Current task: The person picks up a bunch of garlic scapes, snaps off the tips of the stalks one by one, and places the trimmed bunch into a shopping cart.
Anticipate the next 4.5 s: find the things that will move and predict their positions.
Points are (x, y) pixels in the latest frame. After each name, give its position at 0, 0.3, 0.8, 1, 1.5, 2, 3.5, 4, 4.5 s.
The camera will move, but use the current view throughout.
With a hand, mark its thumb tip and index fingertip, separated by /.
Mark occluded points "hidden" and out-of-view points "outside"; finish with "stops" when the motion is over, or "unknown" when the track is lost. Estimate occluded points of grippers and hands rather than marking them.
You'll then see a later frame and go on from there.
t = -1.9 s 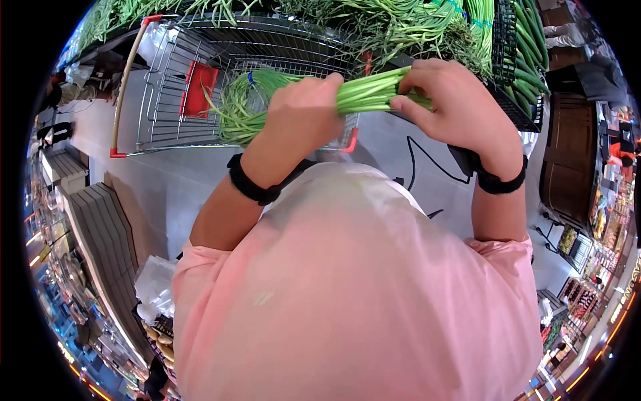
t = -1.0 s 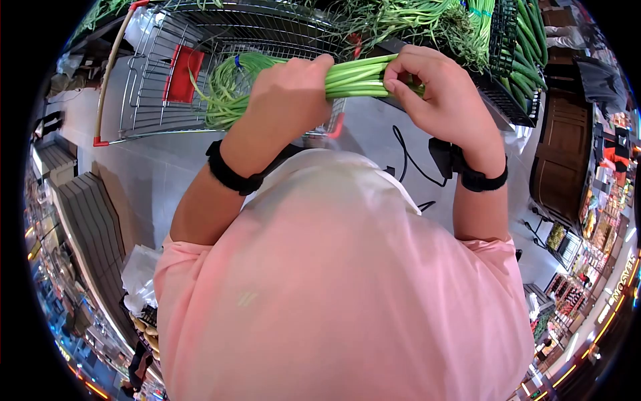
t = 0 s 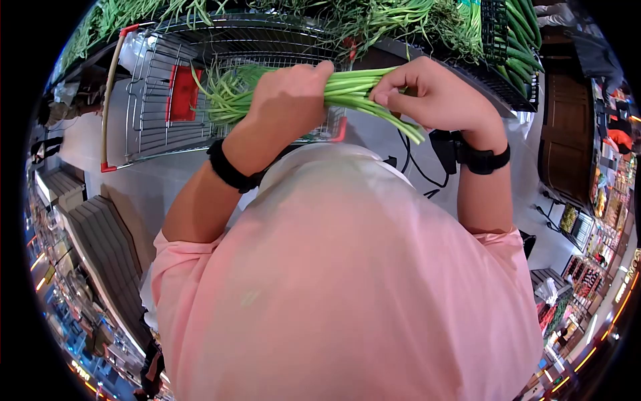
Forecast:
bunch of green garlic scapes: (316, 90) (290, 81) (225, 72) (195, 71) (182, 72) (189, 67) (271, 82) (308, 103) (304, 90)
left hand: (315, 97)/(319, 82) (292, 92)/(296, 73) (235, 83)/(235, 61) (212, 76)/(209, 63) (194, 81)/(196, 64) (201, 80)/(205, 65) (271, 94)/(273, 75) (311, 113)/(310, 96) (328, 99)/(320, 89)
right hand: (380, 99)/(376, 102) (358, 106)/(342, 92) (274, 100)/(264, 80) (230, 99)/(210, 77) (212, 98)/(182, 69) (207, 81)/(217, 73) (441, 103)/(454, 101) (374, 116)/(382, 105) (359, 90)/(365, 71)

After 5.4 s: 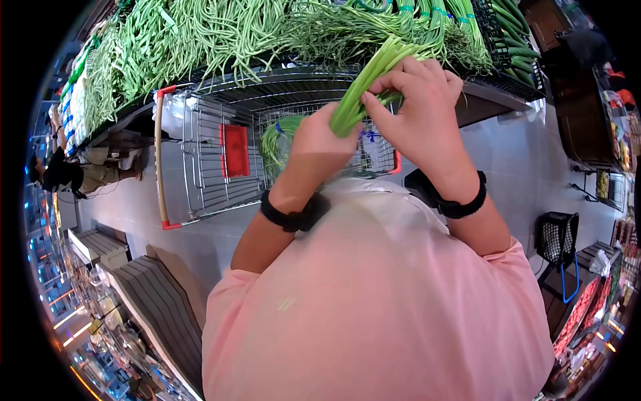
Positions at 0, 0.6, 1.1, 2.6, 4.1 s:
bunch of green garlic scapes: (346, 118) (307, 122) (321, 118) (368, 100) (304, 134)
left hand: (360, 123)/(352, 115) (319, 128)/(317, 118) (337, 130)/(340, 118) (393, 116)/(387, 105) (312, 158)/(316, 148)
right hand: (369, 99)/(381, 95) (383, 72)/(389, 75) (446, 130)/(455, 124) (380, 80)/(383, 61) (488, 87)/(503, 89)

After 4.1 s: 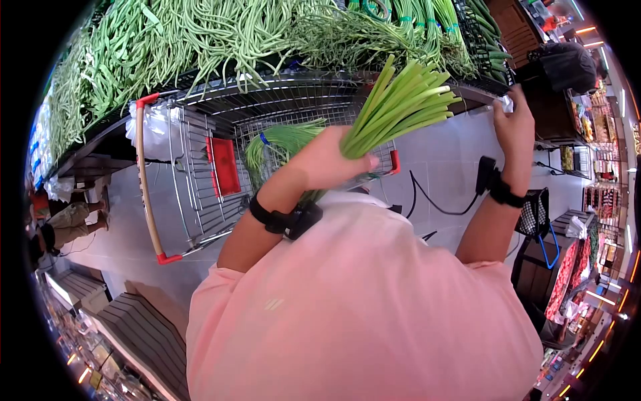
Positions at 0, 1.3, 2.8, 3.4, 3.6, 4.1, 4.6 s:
bunch of green garlic scapes: (359, 140) (378, 143) (448, 136) (472, 124) (487, 124) (494, 119) (496, 109)
left hand: (374, 164)/(368, 154) (394, 162)/(389, 149) (459, 153)/(455, 150) (480, 140)/(476, 133) (481, 140)/(481, 134) (487, 128)/(483, 108) (492, 143)/(486, 120)
right hand: (497, 97)/(507, 98) (412, 95)/(417, 82) (519, 69)/(524, 73) (510, 130)/(496, 104) (510, 114)/(493, 93) (504, 97)/(505, 90) (501, 96)/(496, 75)

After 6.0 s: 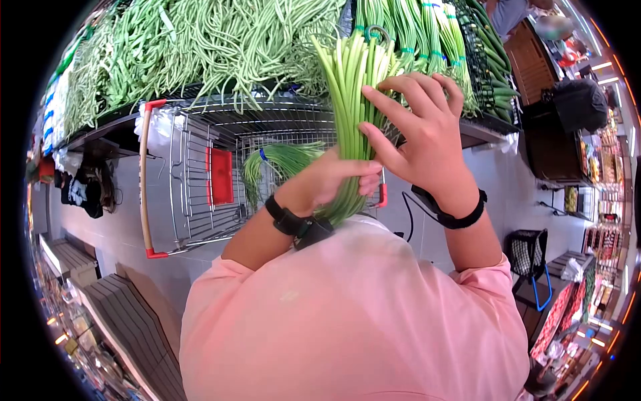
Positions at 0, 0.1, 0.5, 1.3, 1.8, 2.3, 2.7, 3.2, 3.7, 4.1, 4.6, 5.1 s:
bunch of green garlic scapes: (355, 150) (353, 152) (350, 162) (375, 165) (448, 168) (487, 182) (495, 184) (495, 181) (477, 174) (452, 174) (412, 177) (354, 188)
left hand: (377, 165)/(377, 162) (376, 168)/(374, 168) (369, 194)/(361, 187) (394, 197)/(386, 190) (459, 191)/(442, 189) (480, 211)/(462, 205) (490, 211)/(473, 207) (490, 206)/(475, 202) (473, 202)/(462, 194) (452, 204)/(440, 195) (421, 210)/(404, 203) (370, 221)/(356, 213)
right hand: (372, 128)/(372, 102) (371, 133)/(372, 107) (381, 114)/(393, 100) (412, 110)/(420, 81) (475, 133)/(482, 121) (522, 126)/(524, 118) (526, 127)/(520, 120) (528, 123)/(517, 118) (513, 111)/(501, 106) (494, 109)/(490, 93) (456, 110)/(455, 83) (398, 111)/(408, 56)

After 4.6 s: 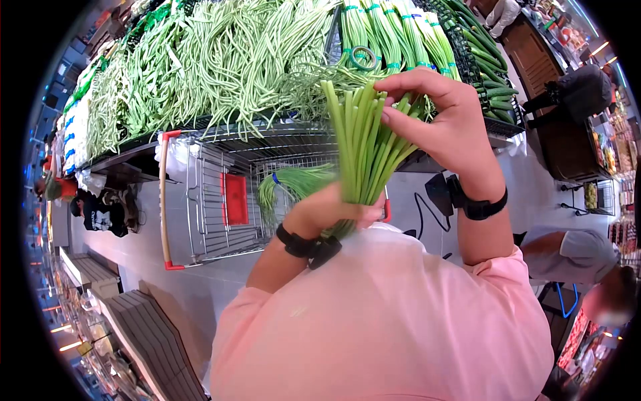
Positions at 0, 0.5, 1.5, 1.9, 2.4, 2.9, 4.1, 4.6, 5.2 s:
bunch of green garlic scapes: (361, 182) (309, 196) (367, 190) (418, 162) (464, 177) (466, 179) (468, 179) (464, 181) (460, 186)
left hand: (382, 214)/(370, 210) (332, 226)/(327, 221) (381, 225)/(370, 217) (424, 220)/(426, 211) (463, 217)/(449, 211) (467, 212)/(454, 207) (470, 215)/(453, 206) (466, 210)/(466, 187) (469, 211)/(465, 182)
right hand: (385, 113)/(379, 88) (329, 125)/(326, 76) (426, 108)/(438, 60) (404, 164)/(405, 119) (484, 158)/(493, 103) (488, 141)/(491, 123) (482, 121)/(483, 108) (477, 159)/(486, 141) (483, 165)/(479, 146)

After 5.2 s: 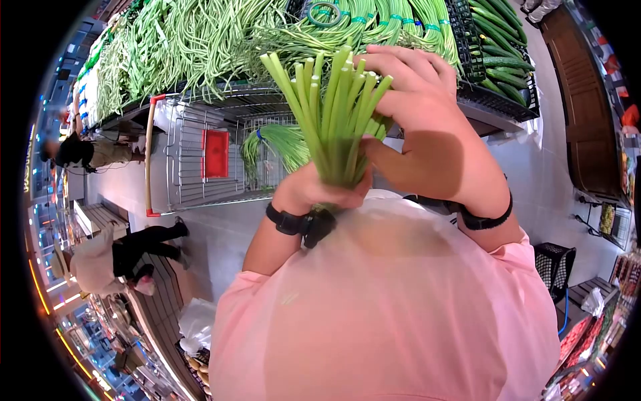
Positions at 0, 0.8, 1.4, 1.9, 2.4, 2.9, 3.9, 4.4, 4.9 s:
bunch of green garlic scapes: (339, 165) (320, 171) (341, 181) (338, 184) (295, 162) (306, 122) (276, 111) (242, 116) (191, 137)
left hand: (358, 202)/(378, 160) (345, 215)/(337, 200) (350, 226)/(342, 208) (345, 225)/(342, 208) (299, 203)/(320, 177) (363, 182)/(374, 152) (315, 164)/(316, 152) (270, 134)/(270, 102) (217, 160)/(220, 123)
right hand: (376, 139)/(360, 110) (334, 75)/(335, 63) (364, 81)/(367, 82) (360, 88)/(366, 86) (309, 173)/(302, 99) (285, 139)/(303, 62) (217, 127)/(229, 29) (207, 95)/(216, 55) (151, 154)/(138, 116)

